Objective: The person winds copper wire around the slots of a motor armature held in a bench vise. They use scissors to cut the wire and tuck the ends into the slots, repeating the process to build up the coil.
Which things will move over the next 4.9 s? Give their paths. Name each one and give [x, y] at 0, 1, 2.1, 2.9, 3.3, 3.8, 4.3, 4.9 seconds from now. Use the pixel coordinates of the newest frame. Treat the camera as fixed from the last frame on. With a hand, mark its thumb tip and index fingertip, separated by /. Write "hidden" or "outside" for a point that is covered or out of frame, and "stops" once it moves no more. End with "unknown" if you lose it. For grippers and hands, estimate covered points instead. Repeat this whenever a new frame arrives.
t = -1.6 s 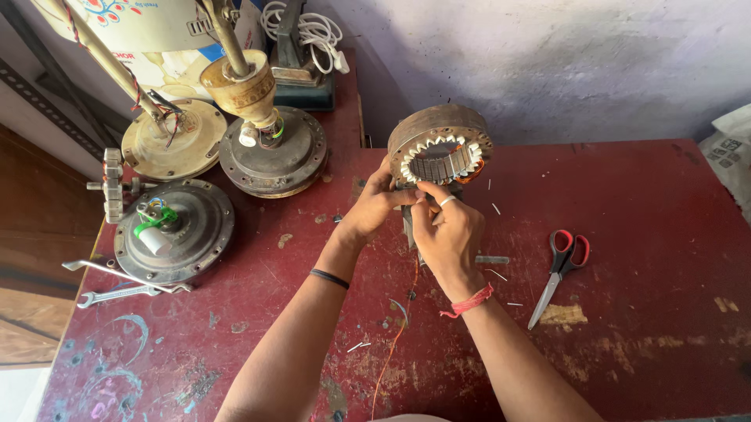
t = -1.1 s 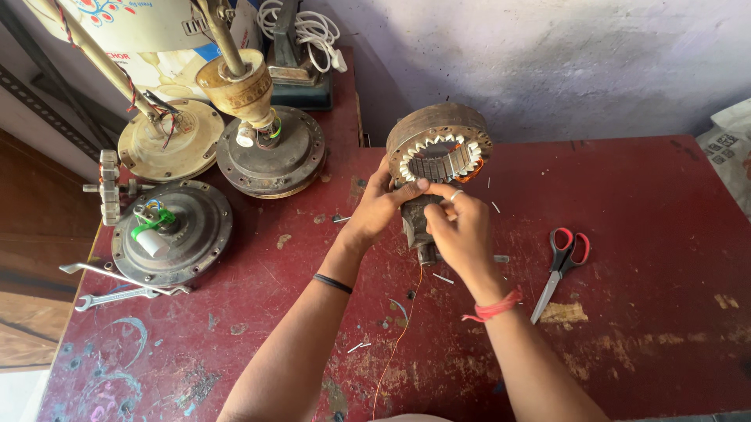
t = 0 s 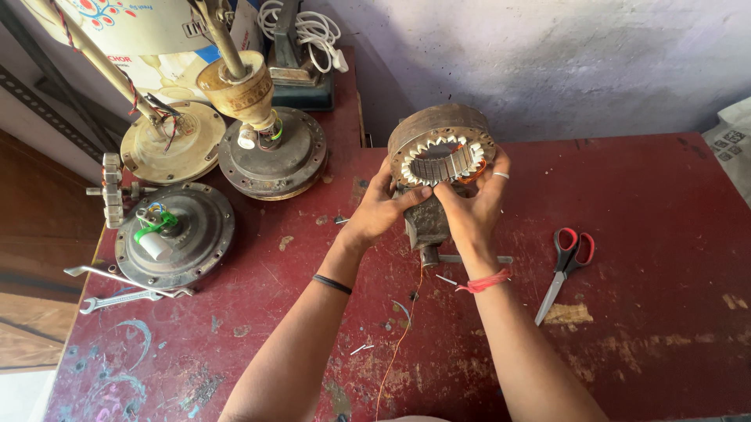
copper wire strand: [408, 322] [409, 319] [417, 301] [398, 328] [386, 334] [393, 324] [393, 332] [419, 325]
right hand: [435, 177]/[484, 142] [446, 183]/[479, 147] [443, 188]/[442, 150] [436, 193]/[437, 157] [428, 194]/[433, 154] [424, 192]/[435, 154] [427, 199]/[432, 158] [441, 244]/[438, 244]

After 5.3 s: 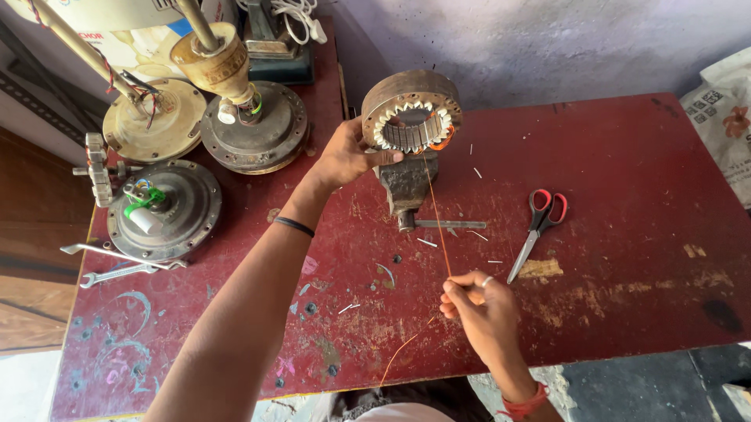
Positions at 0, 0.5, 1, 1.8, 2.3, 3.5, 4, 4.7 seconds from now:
copper wire strand: [449, 274] [456, 276] [444, 238] [436, 196] [438, 197] [436, 267] [457, 232] [419, 128]
left hand: [400, 158]/[398, 126] [402, 157]/[400, 126] [401, 161]/[405, 130] [402, 166]/[402, 111] [401, 162]/[399, 110] [426, 217]/[436, 182] [424, 197]/[427, 187] [401, 166]/[359, 139]
right hand: [449, 284]/[446, 286] [457, 287]/[453, 289] [457, 224]/[481, 198] [424, 158]/[430, 101] [419, 154]/[432, 111] [431, 282]/[418, 281] [467, 254]/[450, 248] [425, 138]/[431, 155]

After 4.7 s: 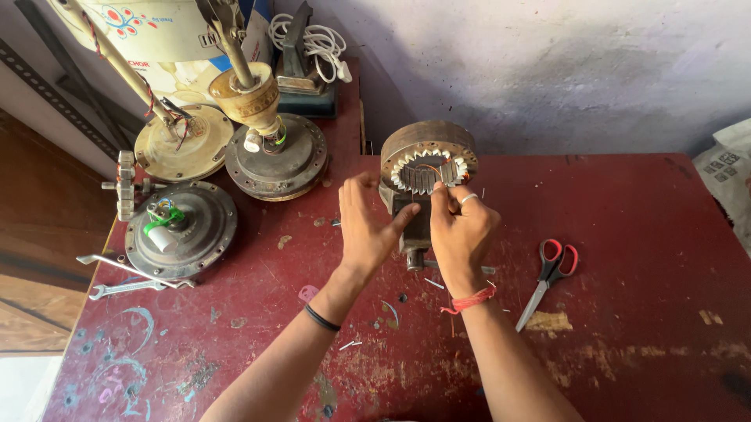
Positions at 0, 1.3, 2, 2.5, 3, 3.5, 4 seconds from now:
copper wire strand: [434, 175] [418, 192] [403, 197] [439, 285] [435, 193] [438, 198] [440, 210]
left hand: [413, 208]/[374, 179] [379, 154]/[389, 154] [392, 205]/[409, 168] [409, 208]/[414, 157] [414, 206]/[417, 157] [415, 206]/[410, 145] [413, 202]/[419, 155]
right hand: [439, 184]/[443, 201] [416, 198]/[419, 193] [407, 199]/[410, 192] [428, 208]/[439, 197] [435, 195]/[439, 200] [438, 204]/[440, 213] [440, 219]/[442, 226]

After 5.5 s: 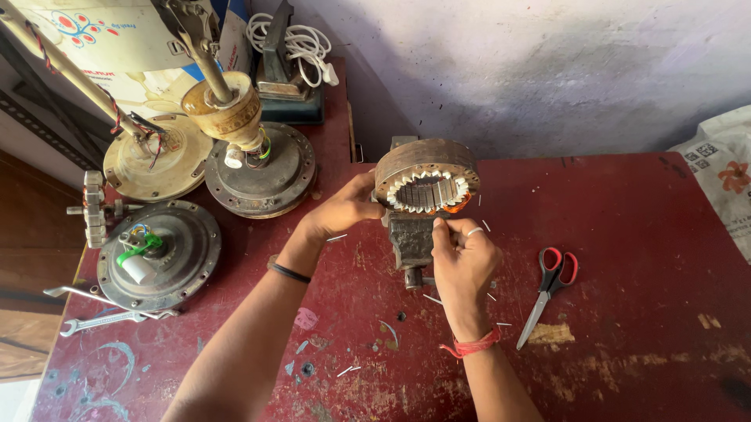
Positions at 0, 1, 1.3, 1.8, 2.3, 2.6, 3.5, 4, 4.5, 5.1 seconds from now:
copper wire strand: [439, 216] [435, 234] [434, 273] [435, 283] [434, 282] [432, 282] [442, 282] [450, 283] [443, 284] [435, 279]
left hand: [383, 214]/[403, 175] [416, 215]/[412, 171] [414, 216]/[406, 171] [415, 220]/[411, 174] [413, 219]/[411, 168] [413, 221]/[408, 167] [413, 217]/[407, 165] [410, 220]/[404, 163] [409, 219]/[407, 166] [416, 216]/[414, 181]
right hand: [439, 221]/[439, 229] [432, 238]/[434, 241] [452, 215]/[481, 173] [436, 219]/[428, 180] [424, 209]/[428, 176] [424, 217]/[426, 182] [432, 215]/[433, 179] [433, 216]/[430, 192] [431, 217]/[430, 193] [528, 314]/[550, 325]

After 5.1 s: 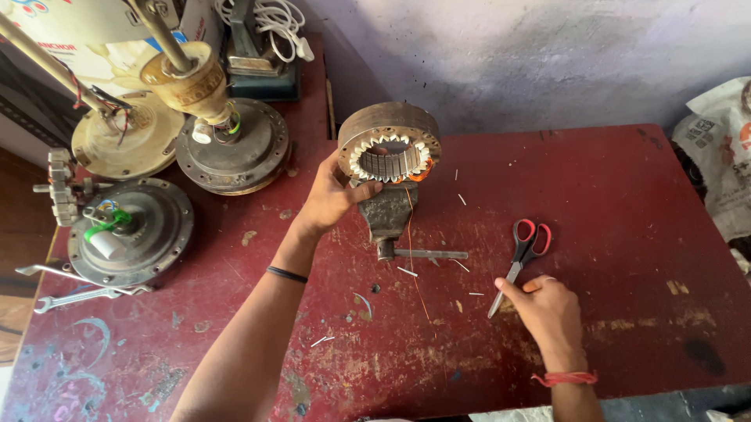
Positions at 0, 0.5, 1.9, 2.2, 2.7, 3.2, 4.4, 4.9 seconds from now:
red and black scissors: [520, 260] [521, 192] [445, 83] [432, 79] [444, 79] [441, 77] [414, 62] [444, 82]
left hand: [382, 188]/[379, 153] [382, 188]/[375, 147] [378, 186]/[367, 140] [380, 188]/[366, 137] [380, 189]/[364, 136] [381, 189]/[365, 137] [380, 189]/[372, 146] [381, 190]/[366, 141]
right hand: [501, 285]/[523, 295] [503, 220]/[501, 222] [406, 127]/[405, 122] [401, 121]/[401, 118] [406, 130]/[404, 122] [409, 117]/[409, 116] [393, 116]/[392, 116] [407, 127]/[402, 123]

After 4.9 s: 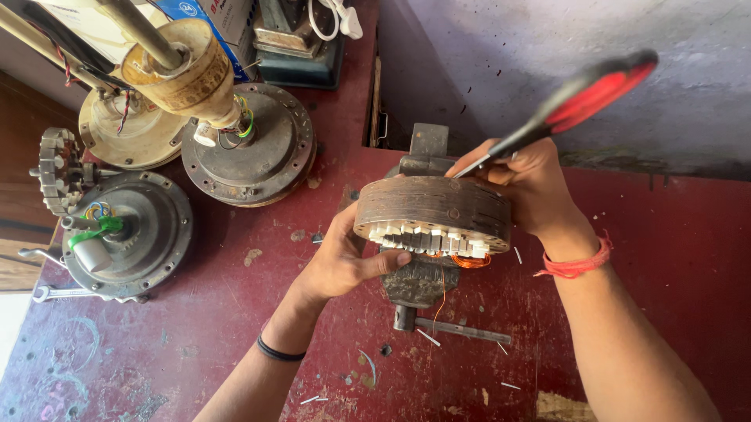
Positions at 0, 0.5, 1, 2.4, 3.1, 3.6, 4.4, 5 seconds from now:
red and black scissors: [534, 129] [529, 138] [524, 131] [544, 367] stops
copper wire strand: [442, 300] [442, 300] [442, 300] [444, 242] [444, 243] [448, 258] [434, 321] [436, 312]
left hand: [407, 263]/[402, 186] [407, 259]/[408, 199] [408, 265]/[417, 184] [404, 261]/[422, 178] [408, 261]/[424, 178] [409, 259]/[422, 184] [391, 270]/[403, 208] [397, 262]/[405, 205]
right hand: [463, 180]/[457, 174] [459, 188]/[457, 175] [480, 170]/[475, 170] [433, 271]/[443, 273] [430, 270]/[438, 269] [436, 289]/[440, 290] [422, 273]/[480, 194] [427, 268]/[445, 224]

